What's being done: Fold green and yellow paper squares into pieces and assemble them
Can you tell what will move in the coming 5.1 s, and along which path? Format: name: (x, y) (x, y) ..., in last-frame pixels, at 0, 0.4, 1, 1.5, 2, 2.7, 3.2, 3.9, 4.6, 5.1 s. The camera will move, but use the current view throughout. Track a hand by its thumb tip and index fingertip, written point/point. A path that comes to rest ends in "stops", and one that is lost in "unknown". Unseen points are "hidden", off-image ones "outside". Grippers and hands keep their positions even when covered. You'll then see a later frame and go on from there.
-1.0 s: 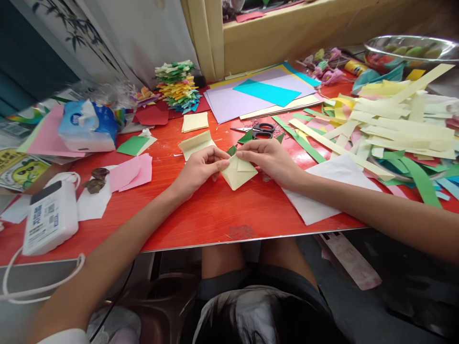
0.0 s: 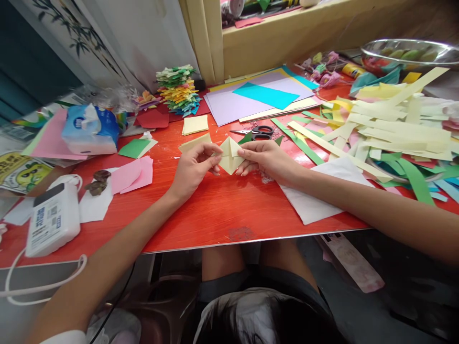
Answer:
pale yellow origami piece: (230, 156) (229, 158) (231, 158) (227, 161) (231, 171) (229, 168) (230, 160) stops
left hand: (222, 157)/(222, 153) (226, 162)/(225, 152) (219, 161)/(226, 161) (220, 156)/(219, 146) (230, 163)/(235, 152) (227, 163)/(228, 155) (226, 161)/(230, 152) (226, 162)/(232, 158) (227, 163)/(231, 161) (230, 165)/(228, 163)
right hand: (237, 151)/(235, 158) (233, 160)/(228, 158) (242, 152)/(234, 152) (233, 162)/(233, 158) (231, 164)/(237, 173) (232, 158)/(232, 164) (235, 156)/(234, 158) (236, 154)/(233, 154) (236, 158)/(233, 157) (235, 161)/(232, 161)

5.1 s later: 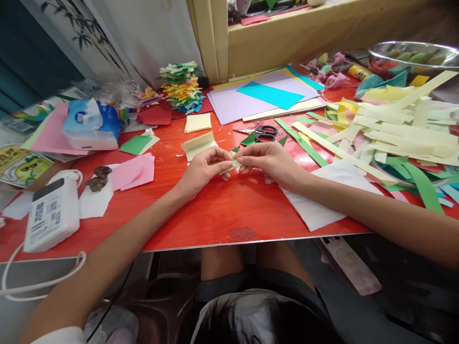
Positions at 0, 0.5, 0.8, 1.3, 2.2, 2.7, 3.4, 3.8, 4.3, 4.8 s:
left hand: (234, 164)/(232, 162) (232, 163)/(231, 163) (234, 164)/(230, 156) (233, 165)/(229, 154) (233, 164)/(234, 150) (237, 166)/(240, 150) (237, 168)/(244, 148) (238, 172)/(247, 151) (231, 158)/(231, 157) (237, 161)/(234, 168)
right hand: (239, 160)/(236, 160) (239, 162)/(235, 161) (238, 163)/(235, 163) (234, 162)/(237, 165) (235, 157)/(239, 164) (237, 158)/(237, 164) (237, 158)/(237, 167) (240, 158)/(239, 168) (236, 160)/(233, 162) (234, 168)/(240, 179)

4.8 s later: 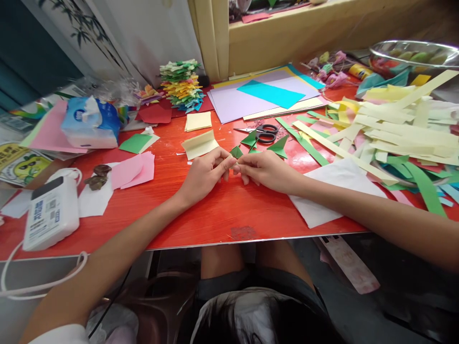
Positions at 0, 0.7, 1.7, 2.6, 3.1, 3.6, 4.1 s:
pale yellow origami piece: (235, 165) (234, 155) (235, 155) (237, 154) (235, 152) (235, 151) hidden
left hand: (238, 160)/(235, 166) (231, 162)/(240, 144) (227, 163)/(236, 144) (231, 157)/(228, 166) (224, 150)/(226, 159) (215, 148)/(221, 156) (237, 166)/(229, 173)
right hand: (235, 166)/(241, 177) (236, 162)/(242, 172) (236, 159)/(237, 172) (239, 156)/(244, 169) (239, 154)/(246, 169) (240, 155)/(240, 168) (239, 171)/(237, 180)

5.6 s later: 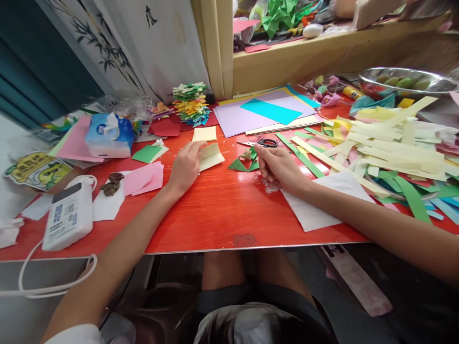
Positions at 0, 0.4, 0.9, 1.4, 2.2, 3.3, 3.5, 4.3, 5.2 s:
creased pale yellow paper square: (209, 156) (217, 155) (213, 157) (214, 156) (207, 146) (238, 175) (238, 176) (238, 179) (241, 177)
left hand: (202, 153)/(210, 145) (217, 164)/(217, 156) (217, 166)/(212, 150) (212, 158)/(212, 152) (205, 151)/(203, 154) (234, 179)/(232, 176) (234, 179)/(230, 177) (234, 179)/(234, 172) (233, 173)/(233, 162)
right hand: (258, 146)/(263, 167) (254, 150)/(254, 174) (247, 157)/(251, 179) (246, 159)/(249, 180) (244, 162)/(245, 179) (244, 156)/(242, 172) (245, 155)/(239, 171) (243, 172)/(242, 174) (244, 169)/(247, 159)

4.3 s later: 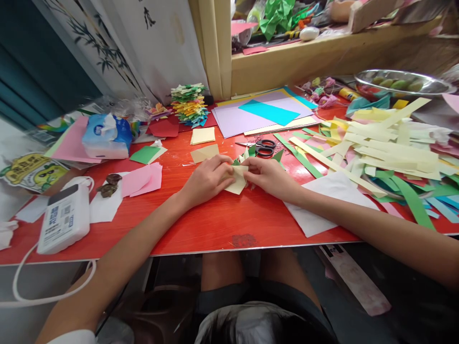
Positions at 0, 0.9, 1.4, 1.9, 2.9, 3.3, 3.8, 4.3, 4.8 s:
creased pale yellow paper square: (237, 180) (240, 177) (234, 169) (235, 171) (243, 175) (243, 176) (245, 178) (244, 185) (247, 178)
left hand: (233, 179)/(233, 173) (233, 173)/(233, 162) (226, 163)/(222, 162) (224, 162)/(220, 163) (229, 180)/(236, 177) (231, 181)/(236, 179) (234, 183)/(237, 180) (236, 173)/(238, 171) (238, 176)/(237, 163)
right hand: (242, 172)/(241, 174) (243, 169)/(246, 159) (246, 159)/(241, 167) (242, 167)/(236, 168) (243, 165)/(239, 170) (243, 165)/(242, 172) (241, 172)/(246, 176) (240, 180)/(233, 169) (243, 173)/(238, 157)

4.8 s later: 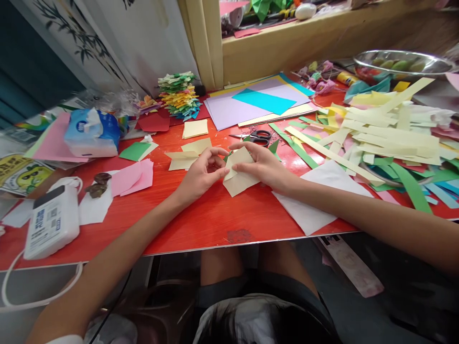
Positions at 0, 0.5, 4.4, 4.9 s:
creased pale yellow paper square: (240, 172) (239, 170) (224, 163) (219, 168)
left hand: (230, 169)/(229, 156) (226, 168)/(227, 158) (209, 153)/(210, 161) (210, 150)/(212, 159)

